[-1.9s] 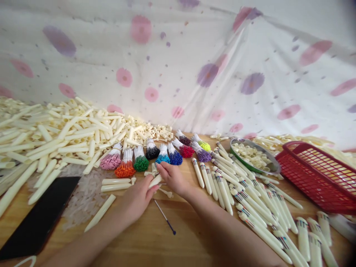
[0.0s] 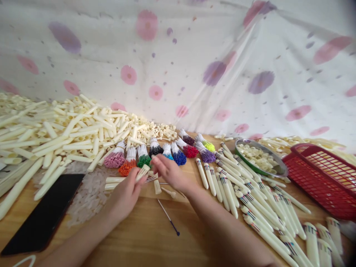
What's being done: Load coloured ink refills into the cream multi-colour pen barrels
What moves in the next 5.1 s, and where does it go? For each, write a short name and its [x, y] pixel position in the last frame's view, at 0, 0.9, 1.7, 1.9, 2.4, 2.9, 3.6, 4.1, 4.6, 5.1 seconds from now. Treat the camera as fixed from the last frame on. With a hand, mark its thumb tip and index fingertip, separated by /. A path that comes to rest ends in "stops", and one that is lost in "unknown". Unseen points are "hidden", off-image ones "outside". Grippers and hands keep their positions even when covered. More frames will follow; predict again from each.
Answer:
cream pen barrel: [141, 174] [101, 177] [107, 178] [121, 178] [132, 188] [133, 186] [128, 180] [131, 184] [133, 186] [138, 187]
pink ink refill: hidden hidden [126, 152] [147, 153] [144, 186] [142, 187] [140, 179] [140, 181] [140, 181] [146, 179]
left hand: [144, 177]/[144, 177] [102, 158]/[103, 165] [113, 161]/[115, 164] [129, 178]/[125, 174] [134, 186]/[131, 184] [136, 187]/[133, 184] [133, 182]/[129, 180] [135, 186]/[133, 183] [138, 188]/[135, 185] [142, 189]/[144, 185]
right hand: [153, 160]/[156, 169] [125, 159]/[120, 157] [134, 151]/[130, 151] [165, 150]/[166, 149] [157, 197]/[148, 196] [152, 195]/[141, 192] [143, 181]/[144, 184] [147, 186]/[139, 186] [150, 187]/[138, 188] [151, 180]/[143, 182]

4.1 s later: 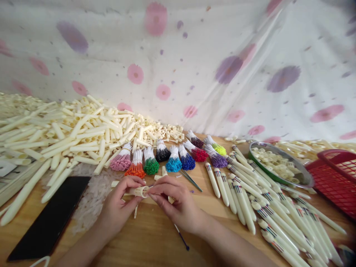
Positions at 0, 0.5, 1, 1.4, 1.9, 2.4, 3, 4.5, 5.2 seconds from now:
cream pen barrel: [137, 191] [139, 194] [144, 194] [142, 193] [140, 192] [144, 200] [147, 203] [148, 206] [149, 205]
teal metal tweezers: [191, 180] [191, 180] [191, 180] [191, 180] [191, 180] [192, 178] [170, 206] [167, 210] [169, 206]
left hand: [141, 193]/[139, 190] [144, 195]/[141, 193] [148, 197]/[151, 192] [147, 196]/[147, 191] [145, 196]/[140, 191] [148, 203]/[143, 198] [150, 207]/[149, 201] [149, 210]/[147, 205] [152, 211]/[152, 202]
right hand: [154, 197]/[146, 196] [157, 198]/[144, 198] [158, 190]/[150, 191] [171, 178]/[169, 177] [198, 182]/[201, 189] [198, 181]/[197, 183] [178, 204]/[173, 207] [175, 210]/[172, 213] [177, 204]/[174, 208]

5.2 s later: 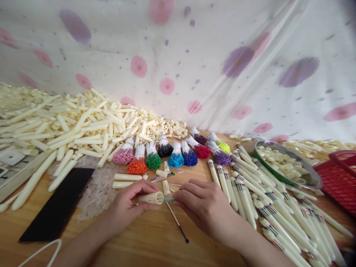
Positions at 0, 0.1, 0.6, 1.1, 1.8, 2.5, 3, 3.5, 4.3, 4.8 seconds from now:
cream pen barrel: [150, 198] [151, 198] [154, 201] [152, 204] [151, 201] [130, 185] [128, 184] [130, 185] [132, 184] [138, 185]
teal metal tweezers: [170, 200] [171, 199] [172, 200] [169, 205] [174, 201] [193, 199] [202, 197] stops
left hand: [153, 204]/[154, 196] [153, 204]/[156, 195] [154, 208]/[163, 202] [155, 210]/[156, 200] [155, 208]/[155, 200] [137, 174]/[134, 171] [134, 167]/[133, 168] [137, 168]/[135, 170] [138, 168]/[137, 169] [146, 178]/[146, 173]
right hand: [179, 198]/[175, 202] [179, 197]/[174, 200] [178, 201]/[174, 198] [181, 209]/[177, 210] [181, 199]/[177, 200] [177, 178]/[180, 179] [142, 169]/[143, 165] [145, 166]/[149, 166] [141, 160]/[142, 165] [175, 179]/[185, 188]

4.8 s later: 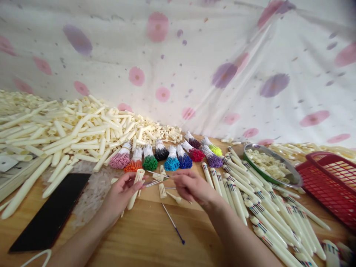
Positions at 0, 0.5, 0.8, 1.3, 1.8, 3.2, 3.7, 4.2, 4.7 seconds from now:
cream pen barrel: [135, 188] [148, 195] [151, 198] [151, 199] [153, 201] [152, 200] [155, 204] stops
orange ink refill: [157, 174] [176, 187] [172, 187] [170, 196] [166, 197] [157, 203] [160, 207] stops
teal metal tweezers: [197, 198] [197, 198] [197, 198] hidden hidden [199, 200] [191, 198] [178, 206] [177, 205]
left hand: [144, 181]/[143, 176] [146, 197]/[155, 187] [147, 204]/[156, 187] [149, 204]/[158, 193] [151, 206]/[160, 194] [148, 203]/[154, 195] [152, 208]/[159, 198] stops
right hand: [171, 180]/[180, 189] [189, 195]/[203, 201] [185, 194]/[198, 196] [178, 194]/[190, 195] [167, 183]/[175, 204] [197, 190]/[196, 188] [197, 198]/[195, 197] [185, 205]/[186, 213] [185, 204]/[188, 215]

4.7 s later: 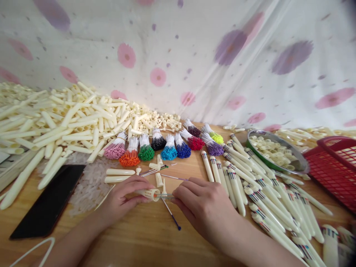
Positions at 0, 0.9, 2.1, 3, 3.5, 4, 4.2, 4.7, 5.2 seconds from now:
cream pen barrel: [149, 194] [148, 196] [132, 177] [140, 174] [144, 176] [146, 180] [145, 181] [149, 184] [150, 186]
green ink refill: hidden hidden hidden hidden [177, 163] [177, 172] [175, 175] [172, 182] [174, 183]
teal metal tweezers: [170, 197] [178, 193] [189, 191] stops
left hand: [145, 196]/[152, 188] [145, 197]/[152, 190] [136, 163]/[137, 163] [139, 160]/[141, 162] [145, 178]/[148, 173] [144, 182]/[149, 173] [143, 183]/[149, 174] [148, 187]/[155, 177] [148, 188]/[155, 178]
right hand: [178, 195]/[181, 206] [182, 190]/[181, 189] [152, 156]/[155, 160] [153, 161]/[154, 168] [188, 173]/[189, 180] [199, 174]/[192, 175] [197, 175]/[191, 179] [190, 181]/[186, 186] [194, 182]/[190, 188]

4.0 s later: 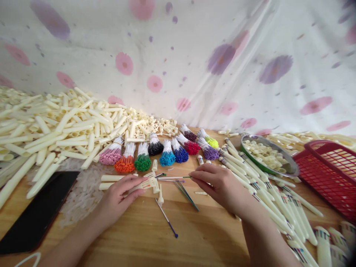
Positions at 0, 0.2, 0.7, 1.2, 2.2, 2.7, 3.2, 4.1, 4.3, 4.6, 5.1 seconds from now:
cream pen barrel: [142, 186] [141, 187] [145, 190] [146, 192] [145, 194] [146, 196] [147, 195] [146, 197] [149, 199] [149, 197] [150, 204]
green ink refill: [174, 177] [171, 181] [169, 188] [171, 189] [169, 193] [166, 196] [162, 196] [154, 195] [157, 196] [157, 193] [158, 197]
teal metal tweezers: [187, 196] [187, 196] [187, 196] [187, 196] [187, 196] [187, 196] [187, 196] [187, 196] [187, 196] [187, 196] [189, 180]
left hand: [140, 188]/[146, 179] [139, 189]/[145, 179] [144, 193]/[152, 183] [144, 195]/[152, 184] [145, 197]/[153, 185] [148, 198]/[154, 187] [144, 198]/[151, 186] [148, 201]/[155, 190] [148, 201]/[157, 191] [144, 199]/[153, 189] [148, 201]/[158, 199]
right hand: [196, 178]/[189, 180] [193, 180]/[187, 184] [187, 186]/[182, 191] [190, 187]/[186, 194] [188, 189]/[187, 200] [178, 195]/[174, 200] [164, 202]/[160, 196] [170, 192]/[163, 191] [172, 198]/[163, 195] [187, 181]/[194, 185] [190, 185]/[189, 184]

